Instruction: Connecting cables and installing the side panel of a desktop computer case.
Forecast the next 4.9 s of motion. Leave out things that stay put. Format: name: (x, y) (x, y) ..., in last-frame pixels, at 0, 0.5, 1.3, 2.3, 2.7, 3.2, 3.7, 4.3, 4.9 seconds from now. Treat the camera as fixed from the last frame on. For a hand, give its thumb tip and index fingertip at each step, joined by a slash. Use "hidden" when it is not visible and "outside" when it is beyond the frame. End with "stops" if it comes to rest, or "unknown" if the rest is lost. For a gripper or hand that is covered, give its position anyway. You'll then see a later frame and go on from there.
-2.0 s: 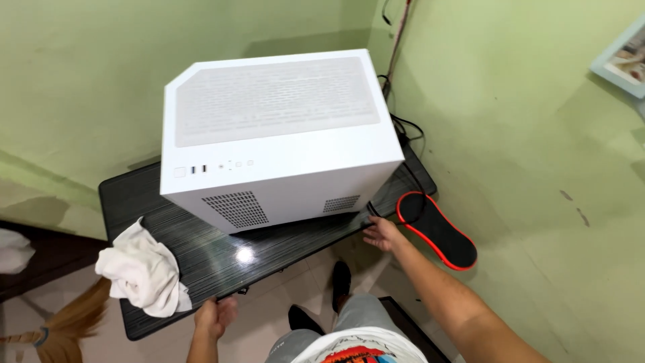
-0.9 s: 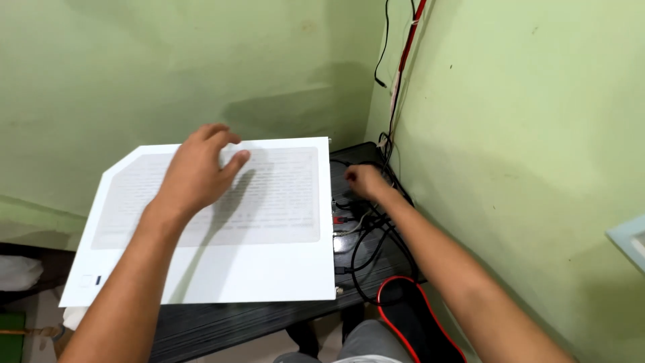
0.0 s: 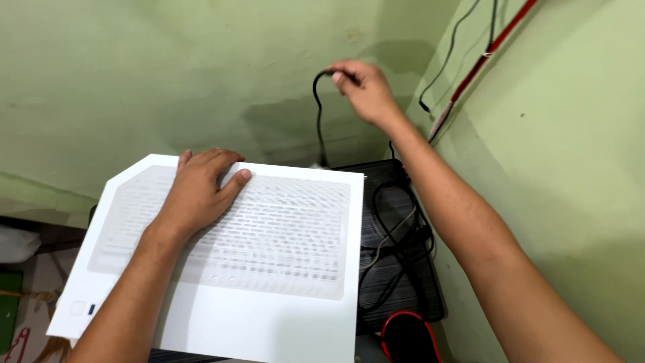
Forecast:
thick black HDMI cable: (395, 247) (395, 247) (406, 228) (407, 230) (417, 237) (496, 196) (593, 99) (482, 240) (432, 243)
black power cord with white plug: (319, 101) (303, 153) (417, 171) stops
left hand: (245, 172)/(240, 161) (243, 174)/(239, 162) (253, 162)/(246, 149) (378, 163)/(379, 146) (379, 184)/(383, 170) (456, 165)/(462, 157) (368, 66)/(366, 71) (457, 204)/(460, 194) (378, 187)/(381, 182)
right hand: (334, 76)/(328, 71) (299, 162)/(289, 152) (389, 202)/(390, 199) (389, 243)/(401, 220) (412, 241)/(411, 242) (485, 204)/(485, 187) (491, 147)/(479, 149) (419, 222)/(449, 179) (420, 221)/(410, 221)

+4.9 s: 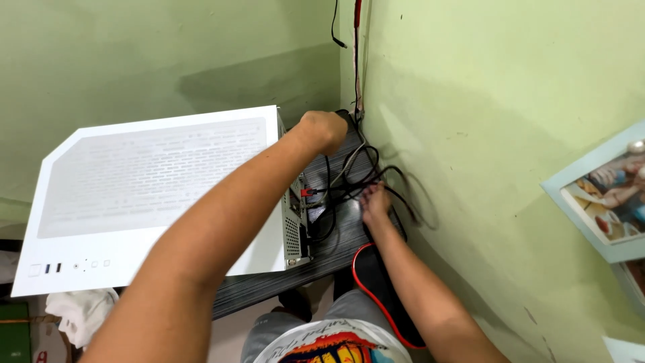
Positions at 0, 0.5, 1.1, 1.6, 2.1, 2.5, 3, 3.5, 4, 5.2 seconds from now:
white computer case: (161, 202) (161, 202) (161, 202) (161, 202) (161, 202) (161, 202) (161, 202) (161, 202) (161, 202) (124, 220)
thick black HDMI cable: (368, 176) (370, 159) (362, 168) (345, 162) (318, 146) (274, 100) (258, 42) (151, 93) outside hidden
thin grey cable: (351, 163) (351, 163) (351, 163) (351, 163) (336, 161) (337, 166) (329, 184) stops
left hand: (326, 147)/(329, 142) (330, 158)/(318, 146) (313, 153)/(312, 151) (302, 146)/(300, 141) (300, 115)/(294, 116) (250, 76)/(249, 74) (214, 36)/(259, 16) (64, 92)/(60, 83) outside outside/(38, 137)
right hand: (382, 182)/(373, 184) (338, 163)/(325, 161) (352, 157)/(328, 151) (314, 190)/(304, 193) (326, 179)/(325, 174) (339, 179)/(338, 176) (298, 140)/(304, 116) (299, 137)/(296, 135) (287, 133)/(281, 136) (304, 216)/(303, 195)

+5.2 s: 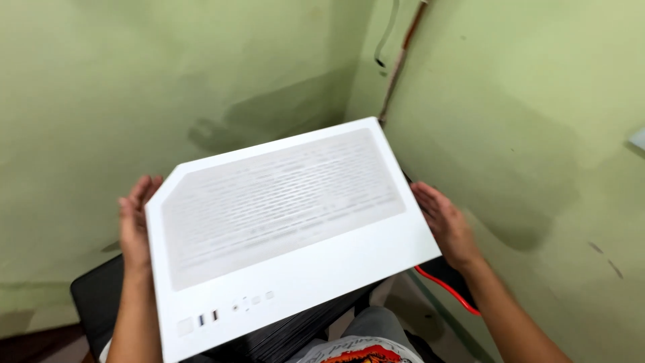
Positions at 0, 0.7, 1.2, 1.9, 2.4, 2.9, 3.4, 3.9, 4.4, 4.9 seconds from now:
white computer case: (287, 234) (321, 216) (334, 215) (333, 203) (291, 226) (298, 221) (318, 213) (318, 211) (361, 185) (381, 183)
thin grey cable: (433, 173) (433, 173) (433, 173) (406, 167) (395, 164) (350, 164) (354, 161) (355, 141) hidden hidden
left hand: (122, 197)/(149, 180) (181, 167)/(181, 146) (187, 198)/(193, 176) (212, 272)/(221, 271) (194, 266)/(181, 255) (212, 244)/(199, 239) (228, 237)/(209, 233) (233, 228)/(217, 226) (282, 189)/(276, 174) (297, 162)/(306, 147)
right hand: (445, 197)/(421, 185) (470, 240)/(450, 211) (477, 211)/(460, 194) (459, 126)/(436, 130) (403, 157)/(396, 160) (352, 145)/(352, 148) (348, 145)/(355, 144) (357, 136)/(365, 141) (479, 111)/(452, 113) (484, 92)/(465, 99)

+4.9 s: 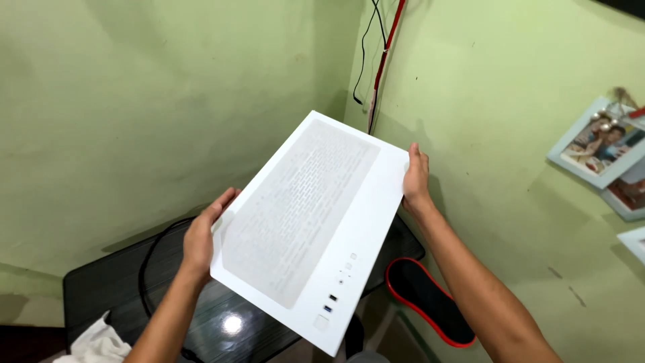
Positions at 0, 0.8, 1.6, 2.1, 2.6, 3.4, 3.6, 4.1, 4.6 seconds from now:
white computer case: (312, 227) (333, 220) (343, 203) (355, 210) stops
dark wood-grain desk: (227, 308) (227, 308) (227, 308) (227, 308) (227, 308) (227, 308) (128, 305) (181, 287) (200, 285)
left hand: (215, 204)/(234, 189) (263, 268)/(252, 244) (287, 255)/(269, 239) (269, 301)/(265, 281) (208, 297)/(204, 282) (222, 281)/(221, 267) (240, 243)/(239, 228) (228, 222)/(226, 225) (235, 218)/(233, 219)
right hand: (417, 145)/(405, 149) (351, 101)/(342, 113) (342, 105)/(337, 103) (365, 132)/(375, 115) (255, 313)/(248, 292) (366, 323)/(365, 320) (369, 331)/(380, 325) (391, 328)/(401, 325) (384, 327)/(387, 327)

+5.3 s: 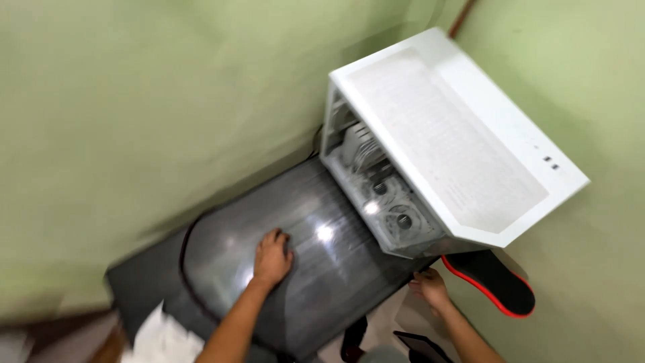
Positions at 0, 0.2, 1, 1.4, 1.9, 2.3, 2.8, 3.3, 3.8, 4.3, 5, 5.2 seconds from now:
white computer case: (443, 151) (443, 151) (443, 151) (443, 151) (443, 151) (443, 151) (443, 151) (443, 151) (446, 138) (451, 142) (443, 114) (443, 114)
black and red armrest pad: (491, 281) (491, 281) (491, 281) (491, 281) (517, 277) (513, 265) (497, 273) stops
left hand: (290, 254)/(287, 237) (248, 289)/(237, 276) (241, 354)/(217, 324) (236, 338)/(229, 330) (329, 292)/(322, 279) (366, 295)/(355, 271) (357, 323)/(361, 277) (382, 298)/(367, 266) (371, 211)/(381, 216) (369, 211)/(377, 217) (155, 342)/(133, 347) (167, 357)/(163, 362)
right hand: (416, 272)/(422, 268) (414, 277)/(412, 277) (396, 279)/(395, 283) (414, 294)/(410, 294) (476, 283)/(504, 244) (477, 281)/(504, 243) (471, 283)/(496, 241) (551, 197)/(538, 190) (621, 164)/(571, 142) (641, 165)/(577, 141) (440, 234)/(443, 241) (399, 266)/(395, 264)

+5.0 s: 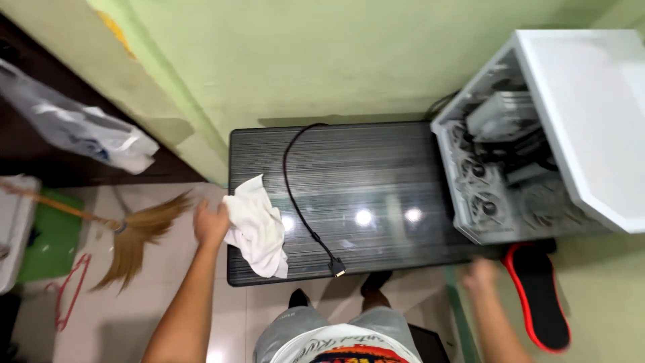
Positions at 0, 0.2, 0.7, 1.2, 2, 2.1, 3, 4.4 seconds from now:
dark wood-grain desk: (381, 197) (365, 202) (361, 195) (367, 192) (359, 188) (360, 188) (350, 180) (337, 180)
left hand: (225, 203)/(207, 199) (225, 221)/(216, 225) (226, 217)/(217, 218) (214, 189)/(214, 187) (227, 156)/(227, 153) (227, 156)/(228, 151) (225, 151)/(230, 155) (220, 155)/(228, 160)
right hand: (479, 252)/(479, 259) (429, 258)/(425, 255) (430, 262)/(429, 261) (435, 262)/(428, 262) (437, 264)/(430, 263) (437, 264)/(431, 263) (433, 255)/(427, 254) (435, 261)/(433, 261)

